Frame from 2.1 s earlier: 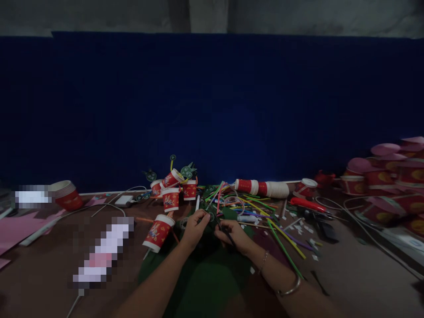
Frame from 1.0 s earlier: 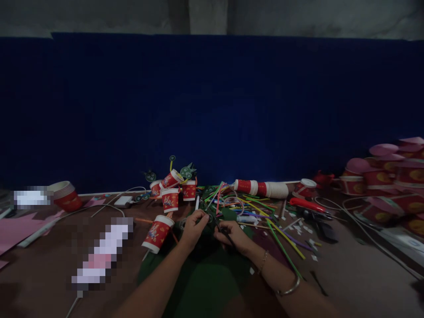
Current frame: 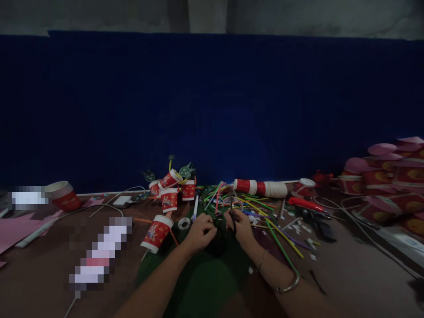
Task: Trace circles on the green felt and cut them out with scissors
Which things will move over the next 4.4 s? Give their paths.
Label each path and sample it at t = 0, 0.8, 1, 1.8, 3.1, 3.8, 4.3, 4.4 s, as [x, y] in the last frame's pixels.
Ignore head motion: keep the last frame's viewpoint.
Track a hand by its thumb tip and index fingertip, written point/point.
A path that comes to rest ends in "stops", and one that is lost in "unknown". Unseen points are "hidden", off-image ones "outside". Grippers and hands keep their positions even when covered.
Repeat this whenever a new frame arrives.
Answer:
black scissors: [233, 217] [247, 211] [247, 211] [241, 213] [245, 210] stops
small green felt piece: [218, 228] [227, 218] [229, 219] [222, 216] stops
left hand: [216, 229]/[213, 237] [220, 217]/[223, 204] [226, 217]/[234, 204] [210, 222]/[213, 208] [189, 205]/[192, 201] [202, 215]/[205, 215] [197, 205]/[199, 203] [198, 205]/[199, 204]
right hand: [224, 214]/[227, 218] [239, 206]/[241, 205] [240, 206]/[240, 205] [229, 210]/[231, 207] [238, 208]/[242, 200] stops

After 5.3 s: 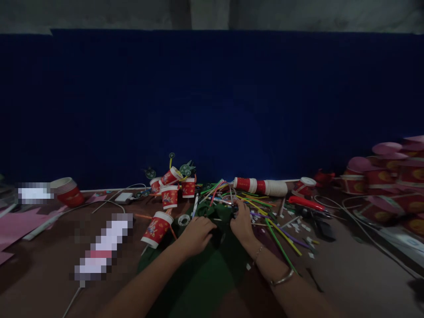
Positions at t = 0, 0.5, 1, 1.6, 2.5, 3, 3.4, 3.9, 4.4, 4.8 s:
black scissors: [235, 208] [248, 208] [249, 207] [250, 207] [248, 208] [249, 208] [250, 207] [249, 207] [248, 208] [244, 209]
small green felt piece: [219, 214] [219, 214] [223, 212] [222, 210] [206, 185] [208, 205] [205, 205] [202, 209] [210, 229] [206, 224]
left hand: [211, 236]/[217, 230] [201, 224]/[207, 221] [217, 226]/[229, 218] [217, 217]/[225, 204] [203, 187]/[199, 185] [207, 205]/[203, 202] [205, 205]/[204, 202] [193, 208]/[197, 209] [198, 231]/[207, 231] [194, 249]/[207, 244]
right hand: [233, 216]/[231, 202] [240, 205]/[246, 198] [243, 203]/[250, 199] [245, 202]/[252, 199] [243, 200]/[245, 198] [245, 199]/[246, 201] [245, 199]/[246, 201] [245, 199]/[246, 201] [242, 199]/[246, 201] [238, 201]/[244, 210]

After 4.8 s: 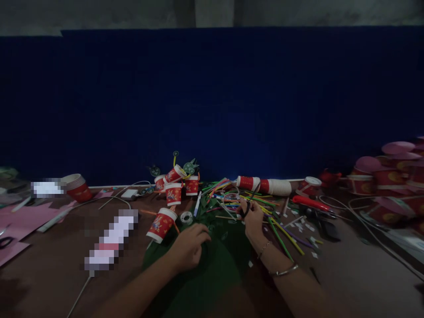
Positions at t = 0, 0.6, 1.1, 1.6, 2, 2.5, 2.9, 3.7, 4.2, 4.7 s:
black scissors: [247, 208] [250, 207] [249, 206] [249, 206] [248, 207] [250, 206] [251, 207] [246, 202] [235, 205] [235, 205]
white tape roll: [187, 217] [188, 208] [183, 205] hidden hidden hidden hidden [208, 229] [215, 239] [214, 242]
left hand: [197, 245]/[210, 240] [190, 215]/[191, 201] [186, 198]/[190, 199] [193, 220]/[199, 217] [188, 209]/[193, 206] [196, 211]/[205, 205] [204, 220]/[205, 211] [210, 238]/[208, 221] [214, 250]/[215, 225] [211, 254]/[215, 229]
right hand: [241, 199]/[246, 208] [243, 198]/[248, 205] [242, 198]/[248, 205] [243, 198]/[247, 205] [242, 198]/[247, 205] [244, 199]/[249, 205] [246, 198]/[251, 205] [244, 207]/[250, 206] [242, 209]/[238, 204] [227, 231]/[221, 225]

